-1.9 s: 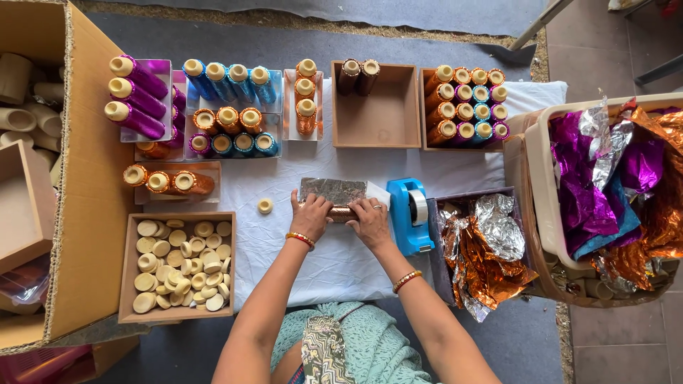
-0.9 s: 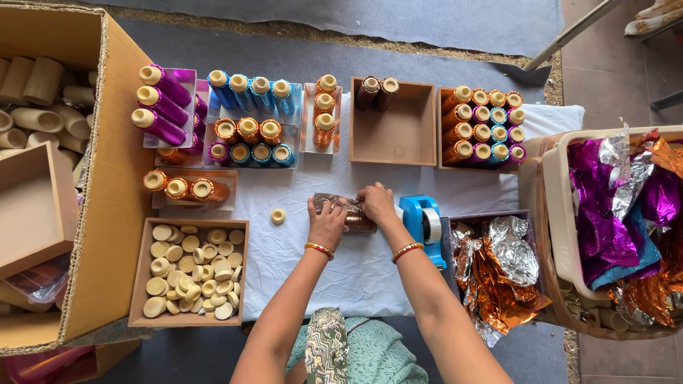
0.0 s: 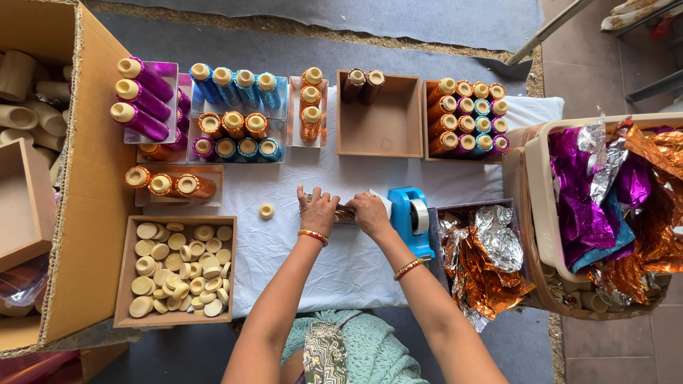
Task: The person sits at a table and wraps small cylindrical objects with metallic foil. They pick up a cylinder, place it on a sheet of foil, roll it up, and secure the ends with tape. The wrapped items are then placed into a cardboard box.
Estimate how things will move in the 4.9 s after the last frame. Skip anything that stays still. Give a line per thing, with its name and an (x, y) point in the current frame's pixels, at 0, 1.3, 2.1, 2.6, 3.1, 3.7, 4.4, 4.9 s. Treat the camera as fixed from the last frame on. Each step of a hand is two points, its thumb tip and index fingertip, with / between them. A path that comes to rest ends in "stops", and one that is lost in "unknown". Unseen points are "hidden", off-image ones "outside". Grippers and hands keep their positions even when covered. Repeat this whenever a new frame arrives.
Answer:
left hand: (335, 218)/(336, 201) (335, 216)/(339, 195) (335, 214)/(338, 212) (332, 219)/(337, 215) (327, 217)/(338, 211) stops
right hand: (353, 207)/(347, 207) (354, 209)/(348, 202) (353, 224)/(352, 210) (354, 220)/(352, 210) (390, 250)/(389, 245) (419, 249)/(417, 246) (422, 259)/(436, 248) (422, 259)/(432, 253)

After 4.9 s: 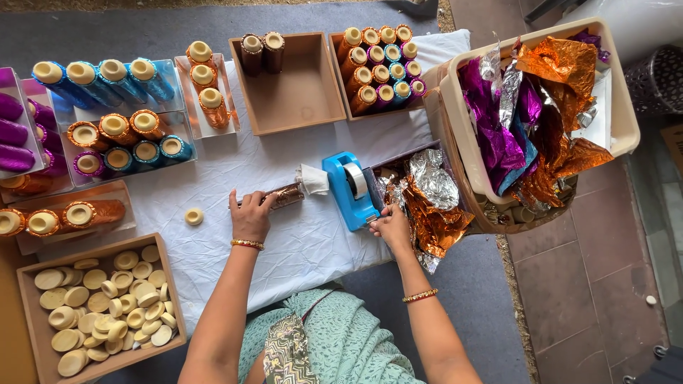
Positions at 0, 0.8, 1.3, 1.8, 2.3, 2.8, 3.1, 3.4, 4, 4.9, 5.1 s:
right hand: (373, 222)/(381, 213) (305, 206)/(304, 200) (303, 206)/(301, 181) (301, 206)/(300, 189) (280, 212)/(279, 198) (279, 209)/(279, 197) (279, 211)/(281, 195) (277, 210)/(278, 195) (278, 211)/(281, 188) (282, 215)/(279, 203) (281, 216)/(279, 205)

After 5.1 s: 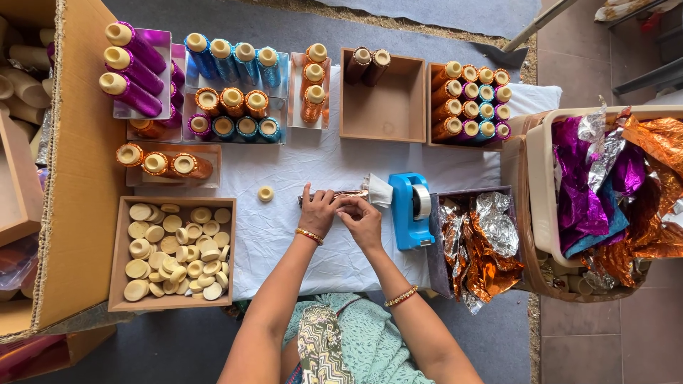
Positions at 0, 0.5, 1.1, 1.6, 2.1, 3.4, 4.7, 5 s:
right hand: (340, 212)/(341, 201) (336, 210)/(340, 194) (337, 212)/(340, 190) (334, 212)/(338, 190) (328, 213)/(340, 185) (345, 204)/(339, 202) (359, 197)/(358, 193) (354, 204)/(350, 196)

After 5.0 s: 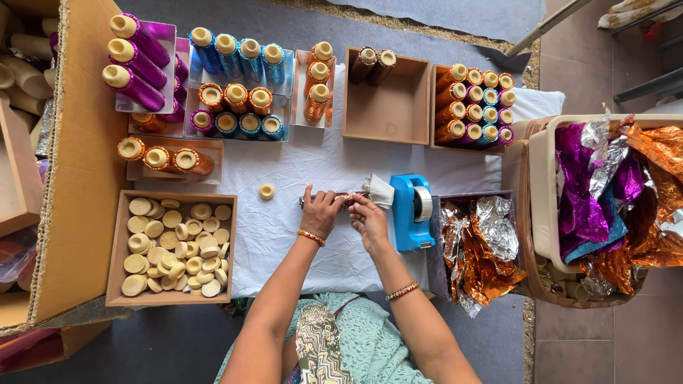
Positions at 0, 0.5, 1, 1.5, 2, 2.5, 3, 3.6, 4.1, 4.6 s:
right hand: (356, 205)/(353, 196) (351, 216)/(349, 201) (350, 218)/(348, 203) (349, 224)/(348, 209) (358, 235)/(349, 212) (358, 223)/(351, 210) (363, 208)/(360, 195) (361, 203)/(353, 183) (357, 204)/(357, 181) (358, 204)/(360, 183)

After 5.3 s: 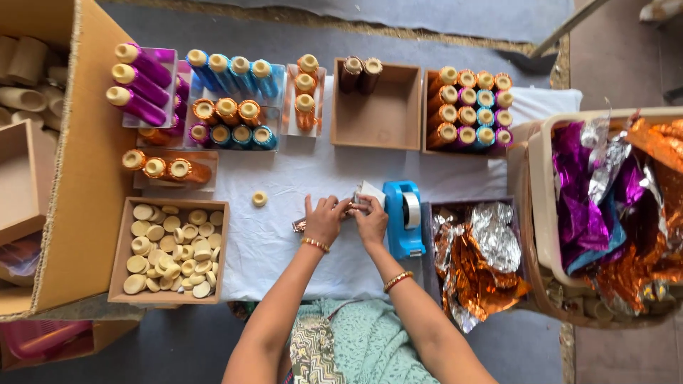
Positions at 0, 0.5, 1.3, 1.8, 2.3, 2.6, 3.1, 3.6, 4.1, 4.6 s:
brown foil-wrapped cylinder: (331, 214) (346, 208) (347, 213) (346, 213) (346, 215) (346, 214) (346, 216) (346, 216) (337, 218) (339, 213)
left hand: (342, 215)/(345, 202) (358, 213)/(354, 209) (350, 209)/(356, 206) (348, 210)/(355, 208) (347, 214)/(354, 210) (348, 214)/(352, 210) (348, 214)/(354, 208) (352, 215)/(354, 206) (341, 214)/(341, 197) (324, 200)/(328, 198)
right hand: (352, 211)/(359, 200) (359, 213)/(367, 202) (416, 261)/(416, 260) (407, 264)/(412, 264) (364, 214)/(365, 216) (358, 211)/(361, 212) (357, 211)/(358, 214) (355, 213)/(359, 212) (359, 228)/(350, 213) (344, 224)/(340, 201)

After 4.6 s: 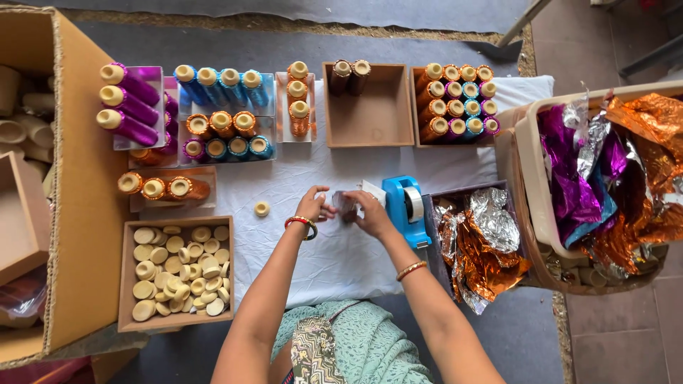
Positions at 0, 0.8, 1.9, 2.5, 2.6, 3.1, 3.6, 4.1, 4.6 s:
left hand: (325, 195)/(328, 193) (321, 211)/(324, 190) (326, 216)/(337, 198) (330, 217)/(330, 199) (335, 213)/(326, 194) (339, 211)/(333, 187) (338, 211)/(335, 200) (336, 205)/(335, 201) (339, 198)/(334, 187)
right hand: (350, 216)/(344, 194) (353, 214)/(359, 190) (356, 218)/(346, 202) (343, 208)/(343, 187) (344, 203)/(341, 185) (346, 201)/(343, 198) (351, 201)/(348, 197) (339, 195)/(340, 191) (343, 198)/(342, 190)

